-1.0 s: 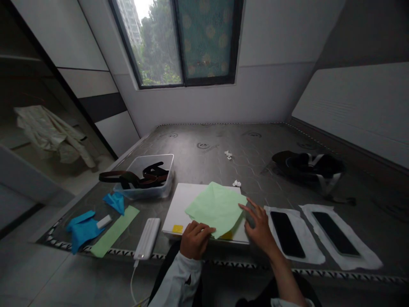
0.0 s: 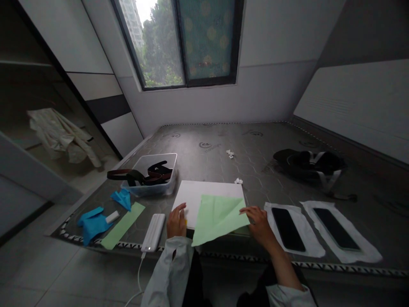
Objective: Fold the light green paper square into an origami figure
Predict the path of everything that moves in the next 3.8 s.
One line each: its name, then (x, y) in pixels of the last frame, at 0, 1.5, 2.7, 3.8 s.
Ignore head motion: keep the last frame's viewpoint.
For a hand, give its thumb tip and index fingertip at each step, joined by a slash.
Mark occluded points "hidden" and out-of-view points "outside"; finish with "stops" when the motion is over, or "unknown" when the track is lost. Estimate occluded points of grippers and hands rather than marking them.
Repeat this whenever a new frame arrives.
light green paper square: (219, 217) (213, 205) (213, 207) (213, 209)
left hand: (183, 210)/(186, 204) (193, 211)/(191, 214) (193, 210)/(190, 208) (193, 211)/(191, 212)
right hand: (247, 218)/(238, 215) (233, 202)/(234, 203) (240, 212)/(241, 214) (239, 209)/(247, 214)

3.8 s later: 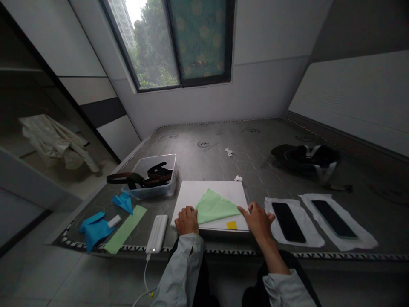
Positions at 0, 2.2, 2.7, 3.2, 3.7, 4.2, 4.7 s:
light green paper square: (215, 207) hidden hidden (213, 210) (217, 214) (212, 217) (215, 232)

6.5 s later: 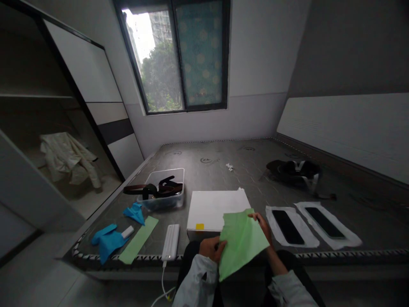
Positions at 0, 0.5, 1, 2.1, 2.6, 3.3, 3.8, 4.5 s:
light green paper square: (240, 241) (224, 225) (225, 219) (225, 216) stops
left hand: (225, 240)/(224, 245) (206, 228)/(202, 221) (206, 235)/(211, 224) (211, 219)/(210, 223) (210, 213)/(208, 217) (211, 211)/(208, 215) (210, 211)/(206, 209) (210, 211)/(202, 203)
right hand: (253, 220)/(253, 221) (256, 232)/(243, 226) (243, 234)/(235, 231) (241, 221)/(239, 226) (238, 211)/(242, 216) (240, 210)/(243, 215) (240, 208)/(243, 213) (244, 231)/(245, 219)

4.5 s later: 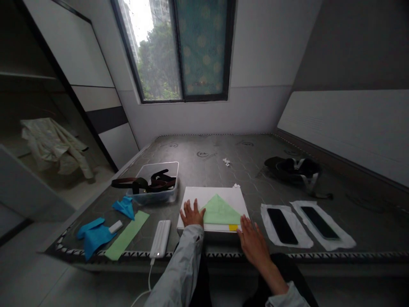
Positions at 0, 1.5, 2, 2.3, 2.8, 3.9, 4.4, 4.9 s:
light green paper square: (219, 211) (218, 212) (217, 217) (214, 227) (219, 229) (226, 234) (227, 242) (227, 239)
left hand: (203, 209)/(195, 199) (198, 230)/(195, 216) (196, 231)/(195, 212) (199, 235)/(205, 230) (198, 237)/(202, 230) unknown
right hand: (238, 231)/(240, 218) (238, 222)/(241, 212) (240, 232)/(231, 227) (240, 237)/(228, 232) (245, 231)/(240, 222) (243, 244)/(237, 232) (248, 249)/(244, 243) (245, 247)/(241, 239)

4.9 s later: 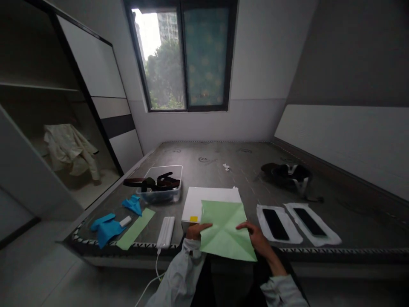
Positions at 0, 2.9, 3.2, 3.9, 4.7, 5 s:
light green paper square: (225, 229) (223, 220) (224, 221) (226, 219) (215, 215) (214, 212)
right hand: (240, 235)/(237, 229) (238, 217)/(237, 217) (239, 217)/(238, 216) (239, 222)/(244, 206) (243, 222)/(240, 216) (235, 231)/(228, 217)

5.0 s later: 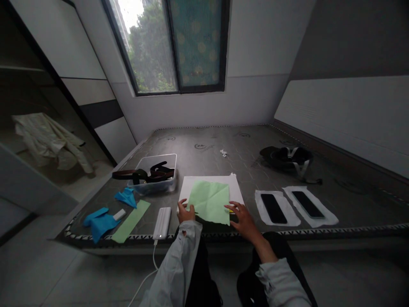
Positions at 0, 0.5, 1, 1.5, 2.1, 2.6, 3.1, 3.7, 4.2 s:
light green paper square: (210, 201) (211, 207) (213, 201) (214, 199) (216, 202) stops
left hand: (190, 206)/(185, 199) (188, 217)/(192, 209) (196, 211)/(197, 209) (204, 200)/(202, 196) (201, 208)/(200, 207) (204, 200)/(202, 200) (205, 198)/(201, 199) (204, 199)/(195, 194) (204, 200)/(203, 191)
right hand: (233, 219)/(226, 206) (232, 221)/(231, 220) (229, 213)/(227, 212) (230, 196)/(230, 200) (230, 206)/(232, 214) (233, 200)/(236, 208) (234, 198)/(236, 208) (233, 199)/(240, 207) (232, 200)/(235, 199)

